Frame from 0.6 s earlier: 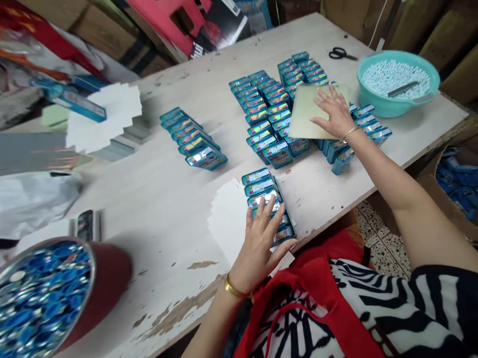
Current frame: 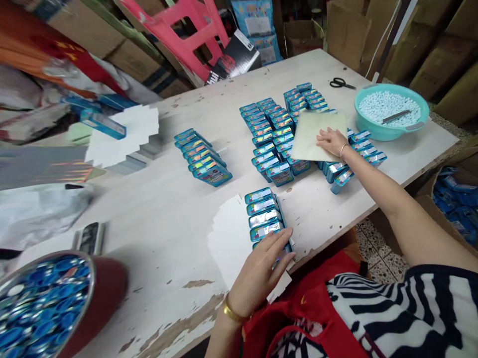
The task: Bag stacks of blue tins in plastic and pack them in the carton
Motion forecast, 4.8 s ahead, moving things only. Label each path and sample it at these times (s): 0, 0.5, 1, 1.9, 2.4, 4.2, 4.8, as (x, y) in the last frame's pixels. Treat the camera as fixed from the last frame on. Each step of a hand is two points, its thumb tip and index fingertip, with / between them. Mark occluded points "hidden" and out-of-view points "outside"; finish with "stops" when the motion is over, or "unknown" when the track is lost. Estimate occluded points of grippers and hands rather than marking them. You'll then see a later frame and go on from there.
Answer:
tray of blue tins: (267, 222) (267, 222) (267, 222) (267, 222) (267, 222) (279, 221) outside
clear plastic bag: (319, 136) (315, 135) (320, 219) (316, 223) (317, 215) (309, 213) (251, 244)
left hand: (291, 256)/(295, 231) (317, 235)/(310, 209) (331, 221)/(321, 230) (333, 225)/(325, 240) (328, 230)/(324, 246) (269, 220)/(274, 216) outside
right hand: (315, 144)/(315, 137) (316, 134)/(312, 136) (329, 239)/(329, 217) (339, 241)/(339, 208) (339, 242)/(338, 201) (299, 242)/(292, 237) (246, 261)/(234, 257)

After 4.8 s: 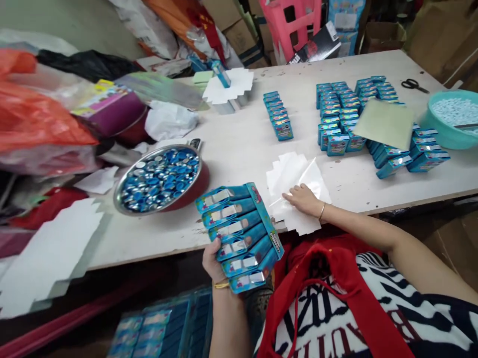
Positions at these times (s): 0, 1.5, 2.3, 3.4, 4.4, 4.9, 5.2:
tray of blue tins: (240, 237) (286, 211) (285, 213) (284, 212) (285, 212) (285, 214) (283, 217)
clear plastic bag: (300, 187) (293, 166) (289, 164) (283, 166) (286, 166) (286, 164) (283, 170)
left hand: (222, 238)/(233, 223) (271, 195)/(273, 193) (270, 179)/(268, 185) (268, 180)/(264, 191) (268, 192)/(270, 194) (269, 193)/(268, 199) (268, 205)/(266, 213)
right hand: (293, 198)/(284, 192) (303, 182)/(294, 177) (296, 176)/(297, 180) (297, 179)/(298, 184) (300, 188)/(305, 194) (299, 191)/(303, 197) (298, 197)/(302, 204)

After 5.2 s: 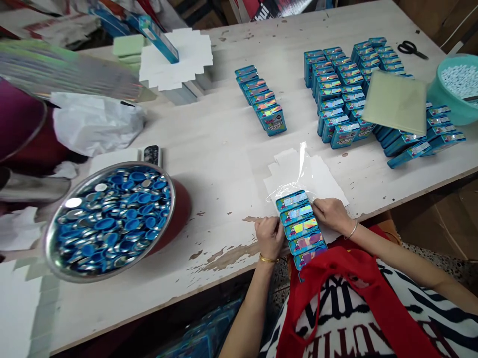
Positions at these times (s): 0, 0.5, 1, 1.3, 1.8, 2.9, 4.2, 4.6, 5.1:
tray of blue tins: (301, 230) (301, 230) (300, 227) (300, 228) (297, 225) (294, 217) (301, 238) (307, 206) (317, 194)
clear plastic bag: (288, 174) (287, 175) (282, 173) (281, 173) (277, 174) (274, 171) (297, 230) (306, 207) (316, 194)
left hand: (280, 218)/(279, 227) (275, 212)/(275, 222) (274, 208)/(274, 216) (273, 210)/(275, 219) (270, 216)/(273, 220) (270, 219)/(271, 221) (305, 276)/(305, 282) (347, 247)/(345, 242) (280, 211)/(279, 210)
right hand: (313, 203)/(318, 209) (310, 197)/(313, 204) (307, 194)/(310, 192) (306, 190)/(310, 197) (302, 193)/(308, 201) (306, 200)/(306, 203) (335, 242)/(343, 246) (348, 199)/(355, 205) (353, 183)/(359, 191)

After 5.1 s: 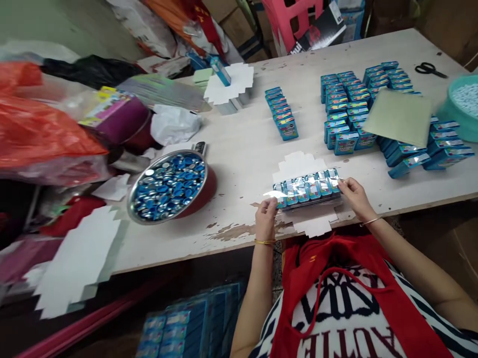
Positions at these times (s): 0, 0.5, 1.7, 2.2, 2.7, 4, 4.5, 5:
tray of blue tins: (307, 189) (310, 184) (310, 183) (297, 185) (160, 319) outside outside hidden
clear plastic bag: (306, 189) (309, 184) (310, 183) (301, 182) (170, 307) outside outside hidden
left hand: (273, 198)/(275, 200) (286, 195)/(281, 195) (285, 191)/(283, 193) (263, 180)/(270, 190) outside outside outside (253, 239)/(245, 223)
right hand: (337, 182)/(345, 192) (344, 173)/(352, 183) (347, 171)/(351, 179) unknown

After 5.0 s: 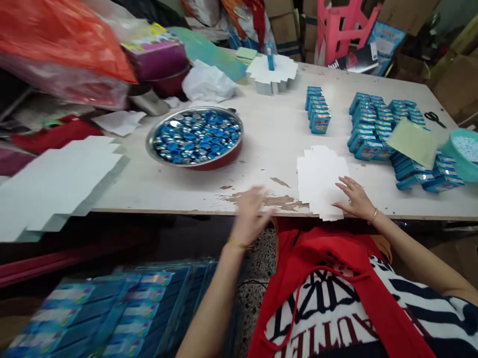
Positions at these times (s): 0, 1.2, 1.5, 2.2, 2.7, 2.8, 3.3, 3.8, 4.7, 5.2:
white and blue cardboard tray blank: (323, 185) (330, 184) (329, 187) (333, 182) (335, 180) (337, 180) (333, 176) stops
left hand: (281, 206)/(277, 191) (317, 216)/(323, 209) (317, 205)/(318, 207) (339, 197)/(334, 198) (338, 199)/(336, 202) (338, 200)/(337, 202) (341, 195)/(342, 192) (335, 208)/(324, 184) (337, 199)/(339, 193) (340, 202)/(343, 199)
right hand: (333, 204)/(334, 185) (354, 199)/(356, 207) (353, 203)/(348, 207) (348, 203)/(344, 202) (348, 223)/(345, 204) (349, 216)/(343, 204) (350, 204)/(344, 192) (343, 207)/(336, 196) (339, 200)/(335, 200) (349, 187)/(350, 174)

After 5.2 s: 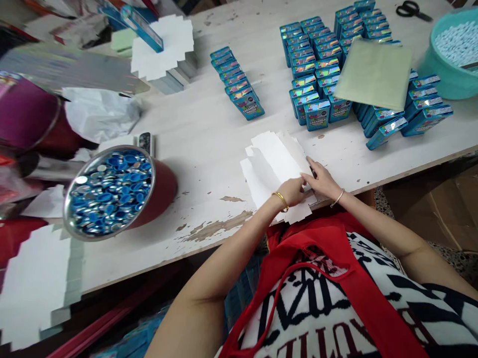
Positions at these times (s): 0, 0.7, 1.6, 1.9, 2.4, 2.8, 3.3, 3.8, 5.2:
white and blue cardboard tray blank: (282, 168) (287, 187) (285, 188) (288, 185) (283, 182) (284, 185) (286, 183) (290, 177) (300, 167)
left hand: (302, 195)/(307, 188) (285, 175)/(281, 172) (278, 172)/(282, 173) (286, 192)/(289, 174) (282, 185)/(282, 182) (283, 195)/(285, 193) (283, 190)/(283, 189) (302, 188)/(299, 186) (309, 196)/(311, 190)
right hand: (307, 174)/(304, 157) (298, 182)/(296, 169) (298, 167)/(298, 168) (300, 163)/(298, 164) (301, 189)/(294, 175) (307, 183)/(306, 183) (302, 186)/(309, 183) (308, 173)/(301, 164) (321, 197)/(311, 189)

